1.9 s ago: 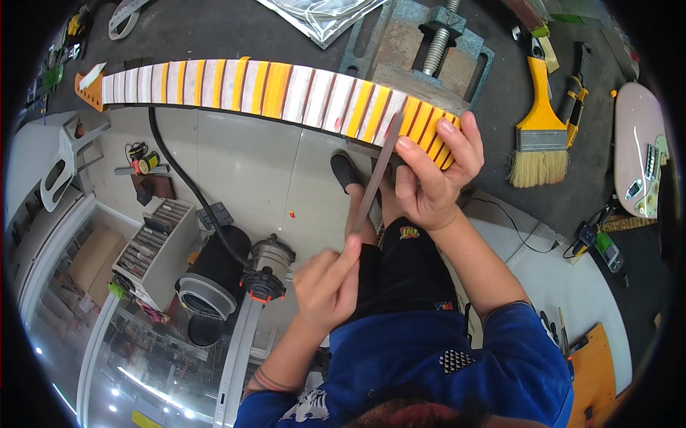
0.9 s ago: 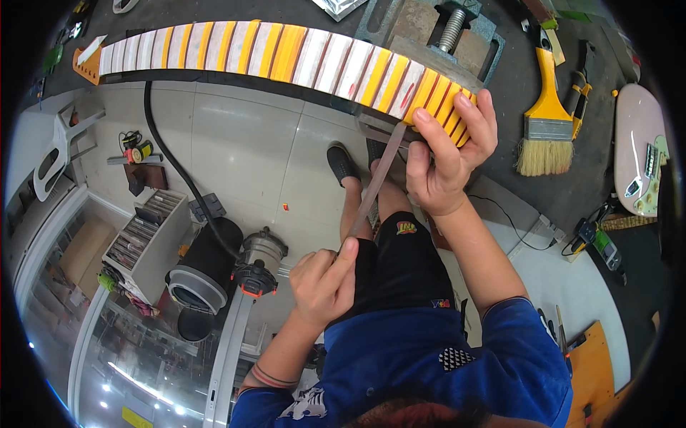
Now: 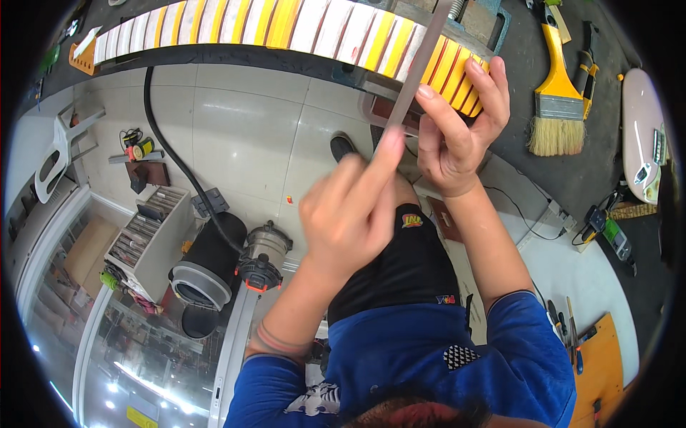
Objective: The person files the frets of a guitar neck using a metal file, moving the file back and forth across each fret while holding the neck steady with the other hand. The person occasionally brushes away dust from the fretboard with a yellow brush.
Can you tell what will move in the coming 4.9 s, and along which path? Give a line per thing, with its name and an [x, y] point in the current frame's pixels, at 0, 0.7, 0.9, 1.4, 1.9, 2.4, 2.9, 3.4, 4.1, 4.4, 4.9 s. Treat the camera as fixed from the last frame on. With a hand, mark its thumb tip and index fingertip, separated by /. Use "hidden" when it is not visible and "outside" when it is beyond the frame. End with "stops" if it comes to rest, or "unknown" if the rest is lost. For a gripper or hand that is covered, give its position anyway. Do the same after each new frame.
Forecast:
metal file with wooden handle: [413, 83] [405, 102] [426, 56] [412, 92] [382, 160] [407, 106] [399, 127] [385, 157] [384, 144] [425, 64] [430, 44]
left hand: [371, 174]/[389, 136] [373, 191]/[384, 154] [387, 158]/[402, 114] [374, 181]/[388, 146] [346, 231]/[357, 208] [375, 191]/[389, 153] [360, 204]/[375, 171] [347, 228]/[358, 203] [351, 222]/[348, 183] [388, 164]/[392, 111] [392, 154]/[404, 98]

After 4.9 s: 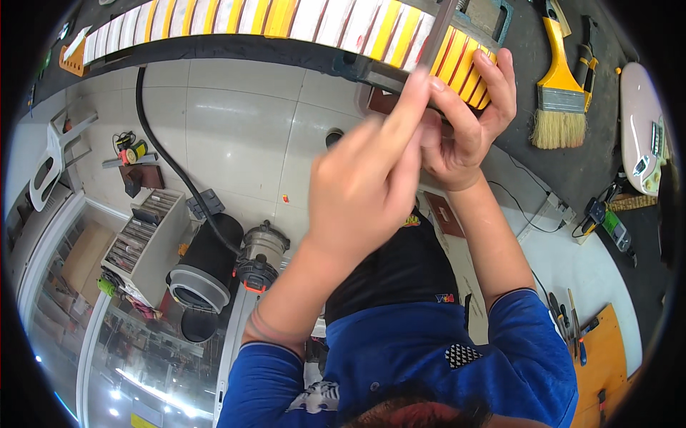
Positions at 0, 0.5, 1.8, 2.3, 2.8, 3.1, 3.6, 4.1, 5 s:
metal file with wooden handle: [437, 36] [439, 28] [396, 146] [382, 169] [388, 148] [450, 12] [444, 22] [437, 43] [439, 34]
left hand: [397, 149]/[411, 91] [400, 146]/[414, 86] [368, 219]/[375, 178] [354, 237]/[358, 207] [357, 230]/[358, 189] [413, 138]/[423, 69] [409, 145]/[422, 79] [397, 168]/[412, 106] [400, 157]/[412, 93]

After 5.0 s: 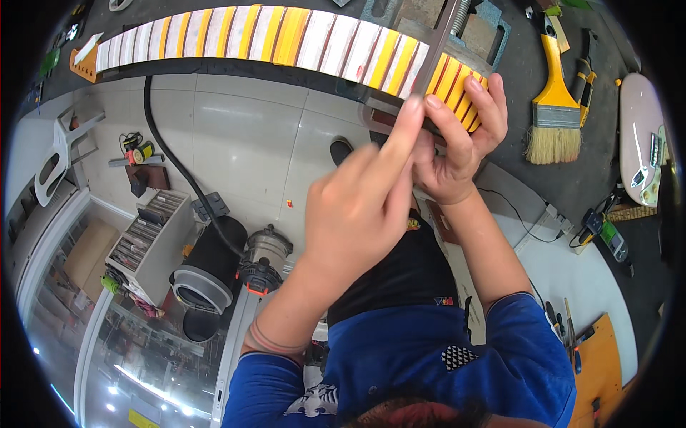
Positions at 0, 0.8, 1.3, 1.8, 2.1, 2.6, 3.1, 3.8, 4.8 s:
metal file with wooden handle: [433, 56] [371, 174] [390, 167] [430, 58] [408, 119] [421, 87] [426, 72] [401, 125] [396, 149]
left hand: [395, 174]/[405, 115] [353, 245]/[350, 219] [354, 241]/[363, 217] [397, 161]/[415, 111] [374, 212]/[388, 174] [388, 194]/[400, 150] [389, 185]/[402, 136] [363, 219]/[364, 171] [364, 231]/[373, 189]

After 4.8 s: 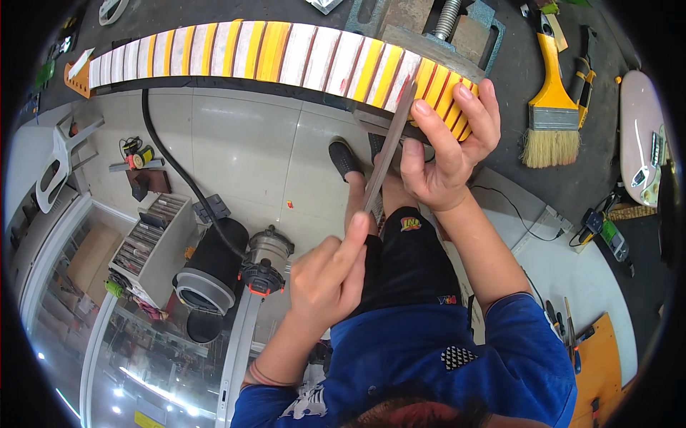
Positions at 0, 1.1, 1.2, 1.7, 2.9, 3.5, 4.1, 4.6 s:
metal file with wooden handle: [386, 156] [422, 53] [421, 58] [358, 179] [248, 306] [227, 347] [280, 360] [213, 358]
yellow paintbrush: [553, 98] [553, 98] [553, 98] [553, 98] [331, 218] outside outside outside
left hand: [355, 239]/[362, 199] [394, 170]/[405, 106] [385, 182]/[397, 124] [346, 265]/[320, 225] [272, 334]/[250, 291] [233, 358]/[233, 333] [250, 384]/[243, 337] [237, 375]/[217, 343]
right hand: [420, 135]/[406, 111] [419, 124]/[410, 97] [419, 126]/[410, 98] [423, 136]/[442, 101] [339, 219]/[318, 198] outside outside outside

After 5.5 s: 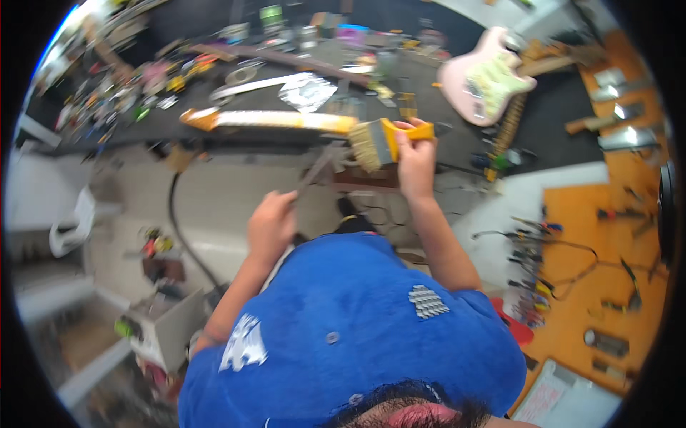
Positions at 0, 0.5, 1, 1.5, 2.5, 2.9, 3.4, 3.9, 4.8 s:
metal file with wooden handle: [312, 174] [308, 131] [335, 143] [341, 157] [343, 135] [343, 122] [344, 123] [344, 133] [346, 127]
yellow paintbrush: [393, 138] [386, 115] [395, 122] stops
left hand: [291, 205]/[293, 193] [315, 154]/[308, 149] [334, 163]/[329, 155] [335, 187]/[332, 174] [342, 167]/[339, 153] [343, 157]/[341, 143] [343, 161]/[341, 144] stops
right hand: [402, 131]/[407, 122] [391, 125]/[389, 106] [355, 144]/[347, 132] stops

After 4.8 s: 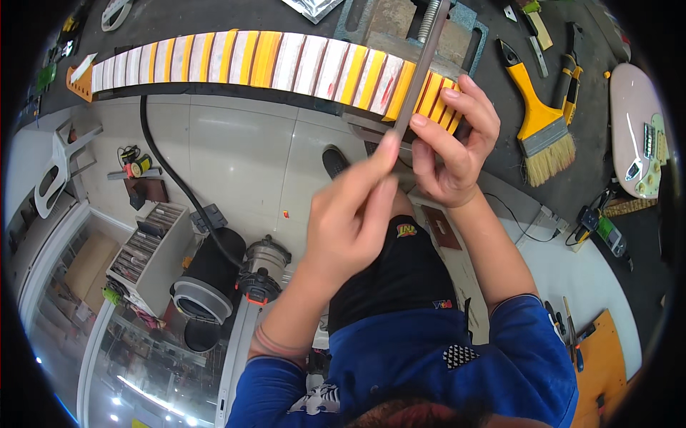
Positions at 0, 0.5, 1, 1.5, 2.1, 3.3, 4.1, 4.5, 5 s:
metal file with wooden handle: [418, 81] [410, 107] [387, 155] [372, 182] [401, 127] [409, 90] [380, 172] [386, 153] [376, 177]
left hand: [381, 191]/[387, 151] [373, 205]/[380, 169] [361, 227]/[366, 201] [353, 247]/[350, 228] [369, 218]/[374, 182] [372, 202]/[381, 161] [359, 243]/[360, 210] [361, 235]/[366, 200] [355, 245]/[358, 219]

